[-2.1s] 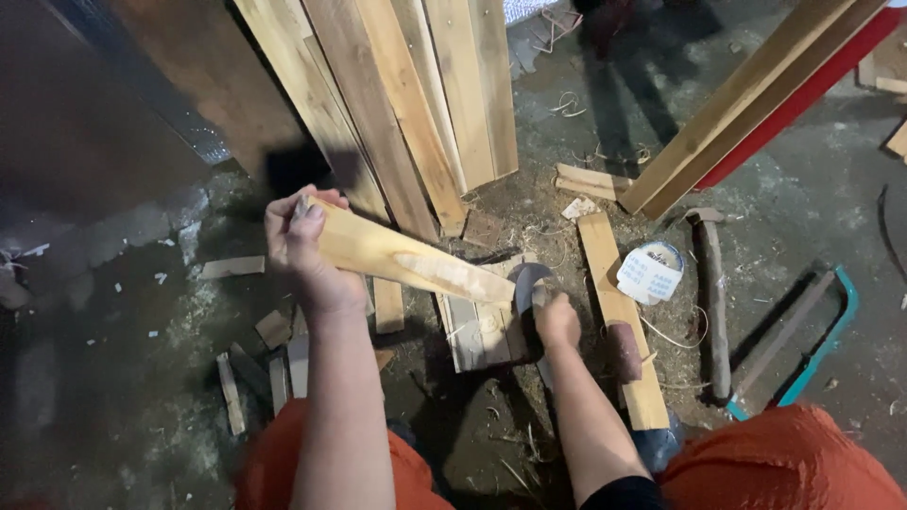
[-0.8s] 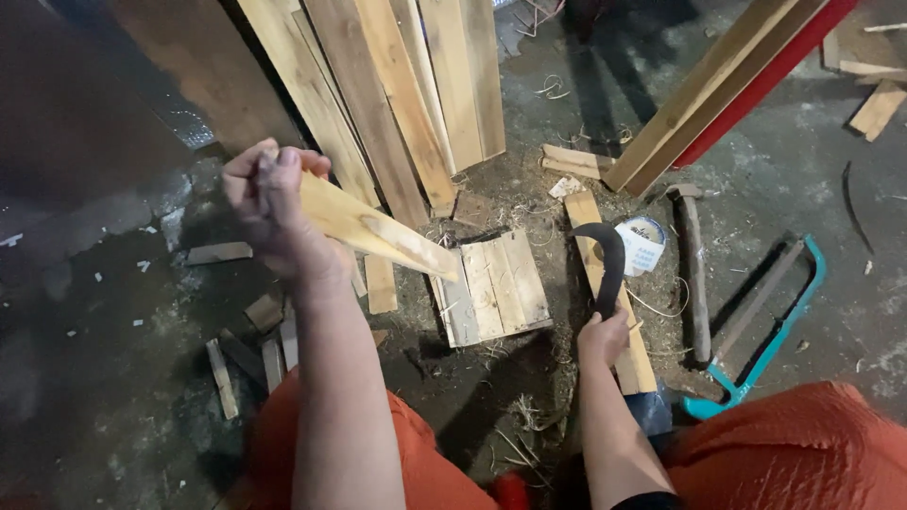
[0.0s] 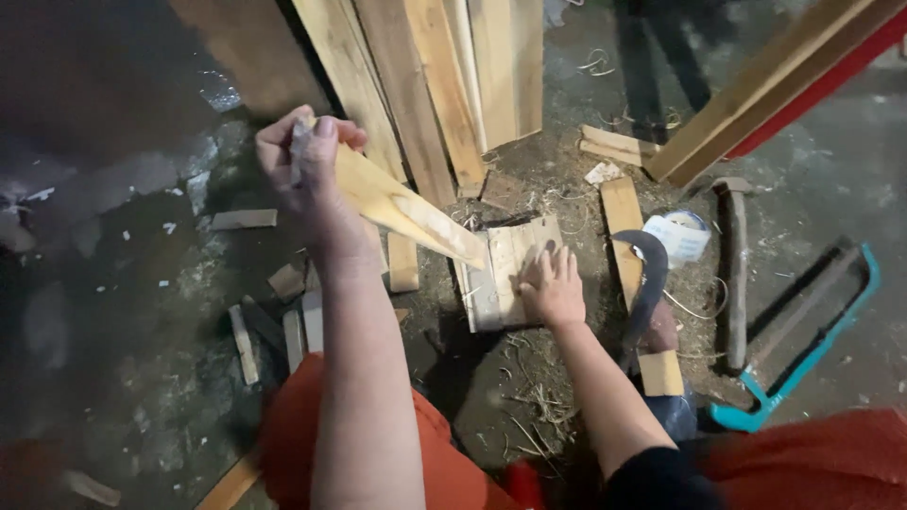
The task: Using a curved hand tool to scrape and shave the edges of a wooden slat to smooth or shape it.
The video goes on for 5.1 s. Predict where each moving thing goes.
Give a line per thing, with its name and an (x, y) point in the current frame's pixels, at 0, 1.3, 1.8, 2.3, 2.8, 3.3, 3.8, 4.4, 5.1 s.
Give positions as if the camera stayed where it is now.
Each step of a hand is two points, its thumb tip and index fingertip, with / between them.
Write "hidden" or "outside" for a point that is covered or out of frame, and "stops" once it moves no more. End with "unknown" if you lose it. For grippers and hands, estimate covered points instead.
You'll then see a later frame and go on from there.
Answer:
pale wooden slat with a knot: (397, 208) (372, 193) (357, 194) (365, 193) (373, 188) (380, 185) (395, 204) (392, 213) (405, 199)
curved sickle with a long handle: (645, 305) (645, 305) (645, 305) (645, 305) (645, 305) (638, 294) (630, 304) (506, 273) (504, 285)
reddish-brown sandpaper piece: (660, 326) (660, 326) (660, 326) (660, 326) (660, 326) (660, 326) (660, 326) (660, 326) (651, 302)
left hand: (320, 118)/(303, 114) (310, 127)/(294, 111) (299, 134)/(281, 117) (318, 130)/(302, 117) (321, 125)/(307, 109) (325, 112)/(310, 100) (336, 123)/(319, 113) (322, 142)/(301, 126) (331, 138)/(311, 119)
right hand: (523, 289)/(547, 257) (484, 385)/(484, 378) (520, 419)/(512, 400) (537, 416)/(521, 392) (576, 425)/(545, 403) (613, 332)/(638, 331) (612, 317)/(635, 316) (512, 284)/(523, 279) (639, 330)/(679, 288)

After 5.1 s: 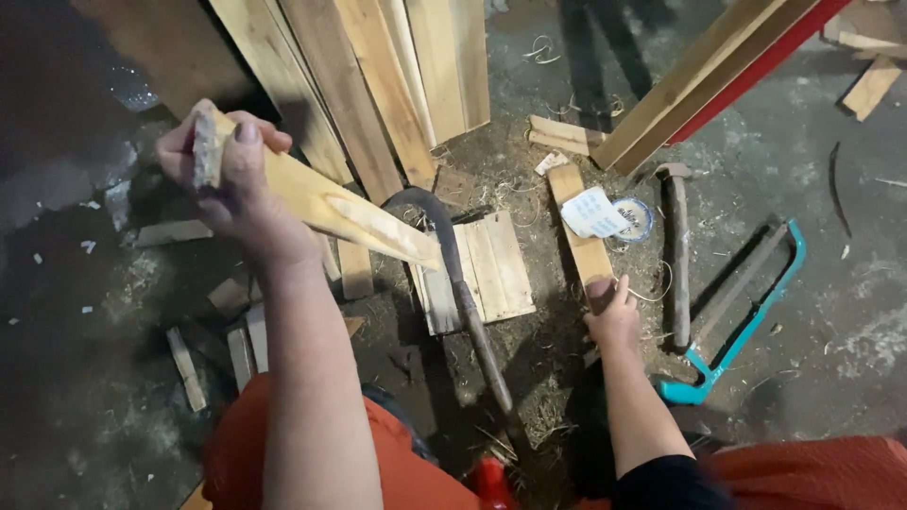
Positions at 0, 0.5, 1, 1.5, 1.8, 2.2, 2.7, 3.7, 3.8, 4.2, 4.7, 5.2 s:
pale wooden slat with a knot: (337, 210) (333, 206) (323, 200) (326, 195) (327, 194) (331, 192) (314, 214) (336, 236) (336, 243) (332, 236) (314, 237) (333, 214)
curved sickle with a long handle: (459, 283) (459, 283) (459, 283) (459, 283) (459, 283) (459, 283) (459, 283) (459, 283) (459, 283) (459, 283) (455, 297) (484, 251)
flat tan wooden plank: (591, 258) (641, 233) (646, 239) stops
reddish-brown sandpaper piece: (601, 293) (655, 261) (677, 272) stops
white paper with blue print: (592, 214) (634, 181) (623, 193) stops
left hand: (242, 145)/(218, 122) (240, 131)/(196, 113) (205, 142)/(169, 113) (226, 145)/(191, 116) (232, 145)/(190, 112) (246, 133)/(208, 111) (237, 144)/(197, 124) (256, 128)/(208, 119) (254, 128)/(192, 119) (251, 124)/(198, 123) (227, 144)/(178, 144) (250, 157)/(196, 145)
right hand: (590, 319)/(626, 277) (644, 292)/(678, 238) (631, 295)/(639, 279) (581, 267)/(595, 239) (587, 319)/(578, 287) (568, 355)/(557, 299) (528, 359)/(527, 353) (525, 407)/(524, 384) (529, 408)/(519, 388) (548, 381)/(549, 384) (447, 341)/(462, 336) (481, 296)/(504, 283)

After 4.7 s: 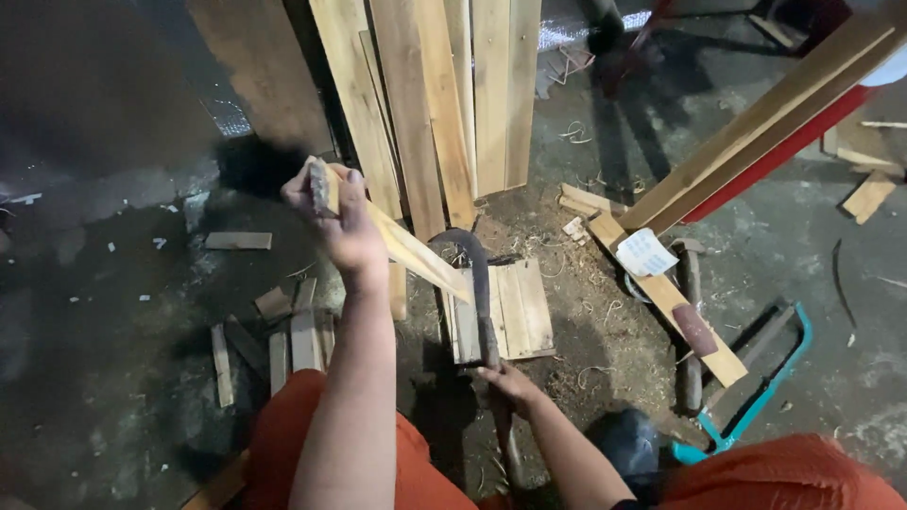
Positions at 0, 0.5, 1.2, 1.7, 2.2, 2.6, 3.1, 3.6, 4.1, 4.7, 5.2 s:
pale wooden slat with a knot: (400, 245) (426, 225) (442, 240) (459, 244) (460, 252) (460, 248) (458, 249) (452, 252) (463, 253) (461, 246) (466, 252)
curved sickle with a long handle: (486, 329) (525, 282) (483, 304) (490, 299) (490, 307) (484, 302) (487, 305) (521, 319) (506, 311) (519, 302) (515, 308)
left hand: (351, 166)/(315, 162) (377, 175)/(340, 162) (377, 179)/(383, 175) (394, 190)/(404, 198) (382, 194)/(395, 206) (375, 196)/(387, 207) (373, 194)/(385, 209) (368, 192)/(382, 208) (396, 204)/(406, 180) (395, 186)/(402, 197) (392, 189)/(400, 203)
right hand: (472, 372)/(485, 371) (514, 325)/(536, 316) (470, 335)/(481, 333) (477, 332)/(486, 331) (473, 332)/(482, 331) (477, 335)/(486, 333) (477, 339)/(488, 335) (502, 345)/(509, 343) (490, 336)/(499, 330) stops

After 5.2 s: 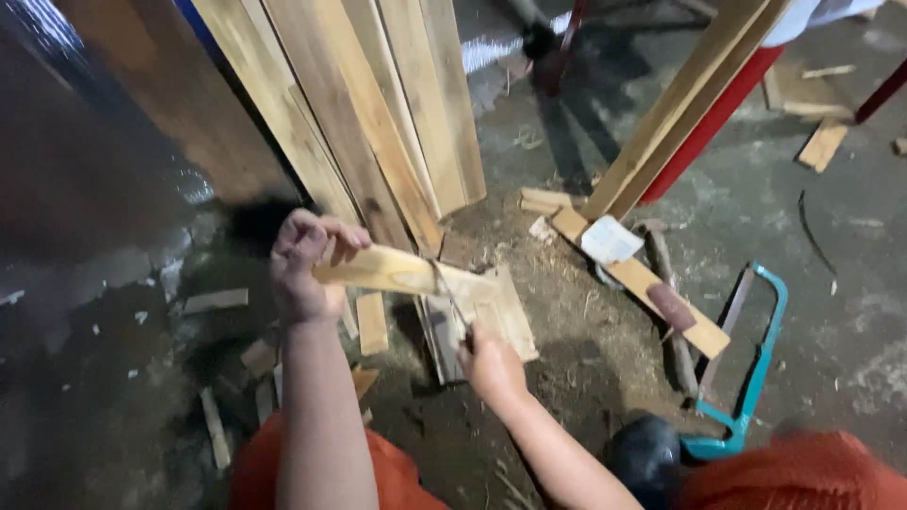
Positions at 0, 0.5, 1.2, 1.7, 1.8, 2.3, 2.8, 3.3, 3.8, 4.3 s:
pale wooden slat with a knot: (402, 273) (400, 270) (391, 286) (387, 283) (388, 284) (383, 272) (399, 271) (404, 269) (400, 270) (412, 268)
curved sickle with a long handle: (461, 317) (469, 317) (430, 327) (442, 324) (481, 325) (505, 315) (507, 300) stops
left hand: (317, 228)/(330, 240) (311, 227)/(323, 234) (244, 228)/(292, 253) (250, 225)/(285, 251) (251, 227)/(285, 254) (234, 233)/(252, 208) (347, 218)/(339, 197) (353, 217)/(348, 196) (364, 225)/(356, 200) (390, 232)/(354, 201)
right hand: (465, 351)/(474, 344) (472, 348)/(480, 340) (444, 356)/(453, 343) (456, 357)/(466, 348) (481, 353)/(490, 351) (510, 360)/(519, 330) (452, 315)/(468, 308) (458, 305)/(470, 306) (420, 308)/(434, 307) (437, 292)/(449, 292)

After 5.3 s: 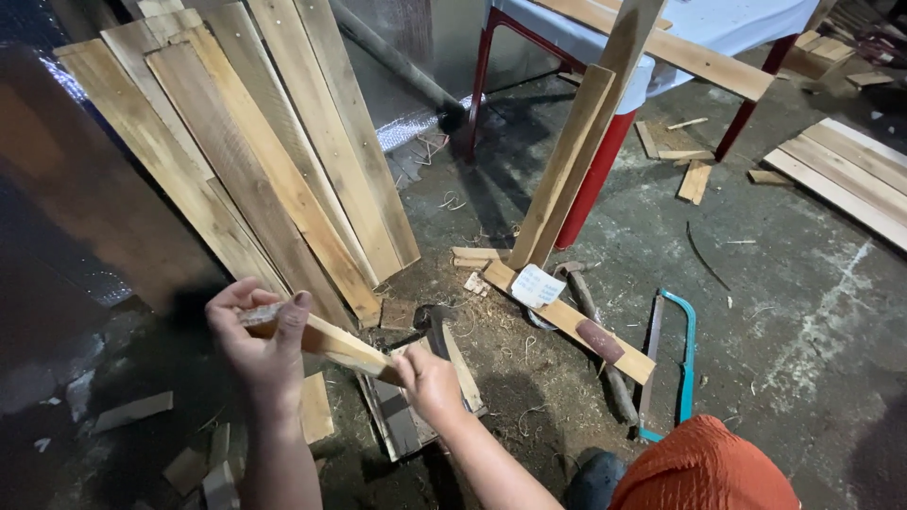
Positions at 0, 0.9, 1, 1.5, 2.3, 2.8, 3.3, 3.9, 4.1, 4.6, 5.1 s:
curved sickle with a long handle: (439, 343) (463, 385) (462, 381) (398, 339) (341, 378) (339, 379) (344, 384) (355, 382) (366, 377) (357, 390) (385, 372)
left hand: (303, 300)/(252, 285) (304, 315)/(273, 279) (304, 311)/(276, 285) (266, 294)/(256, 297) (278, 305)/(262, 325) (249, 299)/(257, 308) (257, 302)/(262, 321) (248, 317)/(255, 337) (252, 304)/(257, 327) (251, 308)/(256, 301) (243, 310)/(249, 323)
right hand: (393, 355)/(405, 367) (460, 413)/(475, 396) (453, 406)/(467, 389) (393, 370)/(399, 362) (357, 402)/(358, 395) (363, 406)/(368, 393) (360, 409)/(368, 416) (377, 414)/(384, 418) (375, 403)/(380, 401) (379, 407)/(385, 401) (393, 397)/(402, 403)

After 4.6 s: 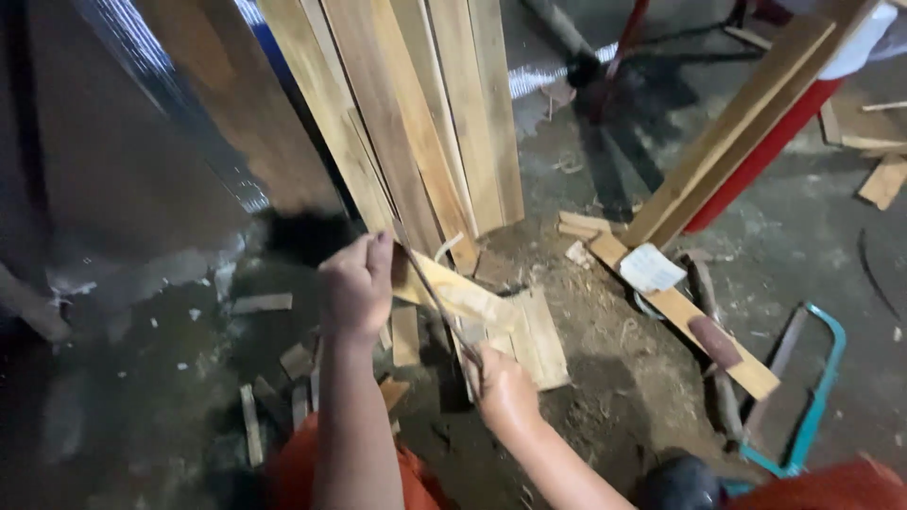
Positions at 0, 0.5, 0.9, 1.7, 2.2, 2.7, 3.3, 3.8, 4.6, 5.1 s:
pale wooden slat with a knot: (446, 290) (434, 290) (439, 291) (477, 299) (453, 280) (451, 281) (451, 281) (454, 287) (455, 302) (449, 290)
curved sickle with a long handle: (459, 337) (483, 325) (480, 327) (520, 303) (541, 307) (728, 390) (484, 312) (472, 311) (469, 333) (474, 319)
left hand: (382, 238)/(384, 232) (374, 238)/(375, 252) (381, 235)/(381, 258) (473, 280)/(472, 298) (413, 233)/(406, 258) (407, 232)/(402, 256) (417, 239)/(410, 261) (412, 240)/(402, 266) (400, 250)/(391, 271) (399, 241)/(388, 274)
right hand: (471, 358)/(477, 353) (483, 351)/(489, 358) (478, 349)/(477, 356) (500, 315)/(500, 314) (517, 332)/(517, 341) (648, 426)/(620, 422) (481, 329)/(481, 300) (487, 346)/(489, 328) (480, 366)/(486, 344) (483, 357)/(487, 335)

